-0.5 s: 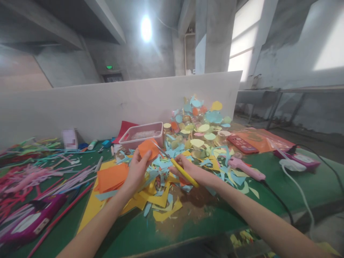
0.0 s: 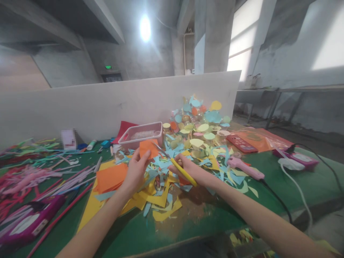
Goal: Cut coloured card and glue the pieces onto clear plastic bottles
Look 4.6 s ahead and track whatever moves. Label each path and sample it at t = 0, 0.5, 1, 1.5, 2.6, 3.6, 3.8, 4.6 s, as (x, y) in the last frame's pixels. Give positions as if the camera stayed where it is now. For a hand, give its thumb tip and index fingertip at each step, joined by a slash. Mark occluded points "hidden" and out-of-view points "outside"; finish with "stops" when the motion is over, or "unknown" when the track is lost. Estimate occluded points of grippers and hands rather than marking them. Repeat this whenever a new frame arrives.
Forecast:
yellow-and-red-handled scissors: (174, 162) (175, 162) (176, 161) (175, 161) (176, 163) (179, 156) (179, 157) (176, 161)
small orange card piece: (149, 150) (150, 150) (150, 150) (151, 152) hidden (154, 157) (155, 157) (145, 150)
left hand: (152, 150)/(151, 148) (153, 151)/(150, 150) (152, 151)/(145, 160) (153, 151)/(147, 160) unknown
right hand: (165, 170)/(176, 166) (166, 167)/(177, 166) (167, 170)/(177, 165) (166, 168)/(178, 167) (168, 167)/(179, 164) (170, 163)/(180, 157) (170, 163)/(179, 158) (169, 171)/(177, 162)

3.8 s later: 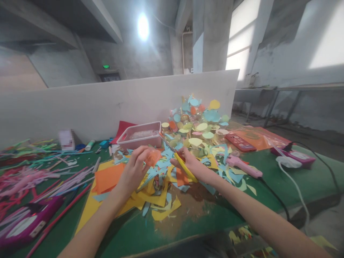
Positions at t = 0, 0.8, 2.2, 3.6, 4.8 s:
yellow-and-red-handled scissors: (177, 156) (174, 161) (175, 162) (177, 157) (175, 163)
small orange card piece: (153, 157) (144, 150) (151, 152) stops
left hand: (149, 160)/(152, 150) (146, 151)/(142, 155) (153, 153)/(150, 151) (148, 155)/(145, 146) (150, 153)/(149, 157)
right hand: (168, 163)/(178, 157) (167, 170)/(176, 161) (166, 170)/(176, 166) (168, 163)/(178, 159) (167, 171)/(176, 164)

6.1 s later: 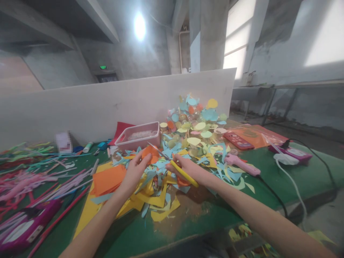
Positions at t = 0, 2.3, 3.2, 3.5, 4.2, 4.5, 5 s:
yellow-and-red-handled scissors: (174, 163) (174, 163) (177, 160) (175, 161) (172, 171) stops
small orange card piece: (150, 154) (149, 154) (153, 158) (154, 160) (156, 160) (161, 168) (166, 168)
left hand: (151, 154)/(151, 154) (152, 155)/(150, 158) (147, 163)/(155, 152) (145, 165)/(154, 154) (156, 161)/(154, 151) (160, 169)/(162, 156) (161, 175)/(162, 157)
right hand: (164, 170)/(175, 168) (165, 168)/(179, 168) (170, 162)/(181, 162) (172, 165)/(183, 161) (166, 170)/(165, 151) (167, 168)/(161, 155) (174, 164)/(162, 159)

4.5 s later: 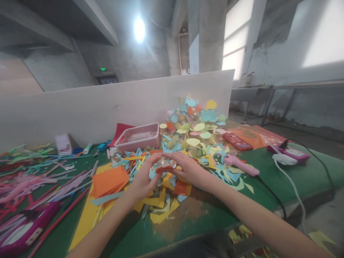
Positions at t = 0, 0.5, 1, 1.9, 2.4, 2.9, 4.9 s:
small orange card piece: (161, 169) (166, 169) (169, 171) (169, 170) (168, 170) (169, 171) (167, 181)
left hand: (160, 170)/(161, 158) (160, 176)/(161, 158) (173, 158)/(175, 151) (187, 131)/(185, 136) (186, 119)/(190, 112) unknown
right hand: (166, 169)/(161, 156) (173, 165)/(162, 160) (171, 167)/(166, 167) (174, 169)/(162, 163) (171, 169)/(164, 161) (171, 174)/(166, 165) (164, 184)/(166, 177)

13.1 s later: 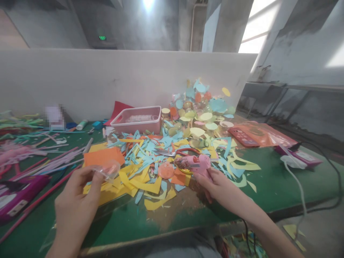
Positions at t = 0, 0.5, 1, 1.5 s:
pink hot glue gun: (197, 165) (242, 152) (225, 161) (225, 161)
small clear plastic bottle: (109, 171) (139, 164) (168, 153) (168, 155)
left hand: (102, 174)/(97, 172) (133, 161)/(133, 159) (165, 146)/(165, 149) (169, 147)/(170, 151)
right hand: (193, 174)/(203, 186) (236, 161)/(236, 158) (221, 152)/(218, 156) (170, 148)/(181, 156)

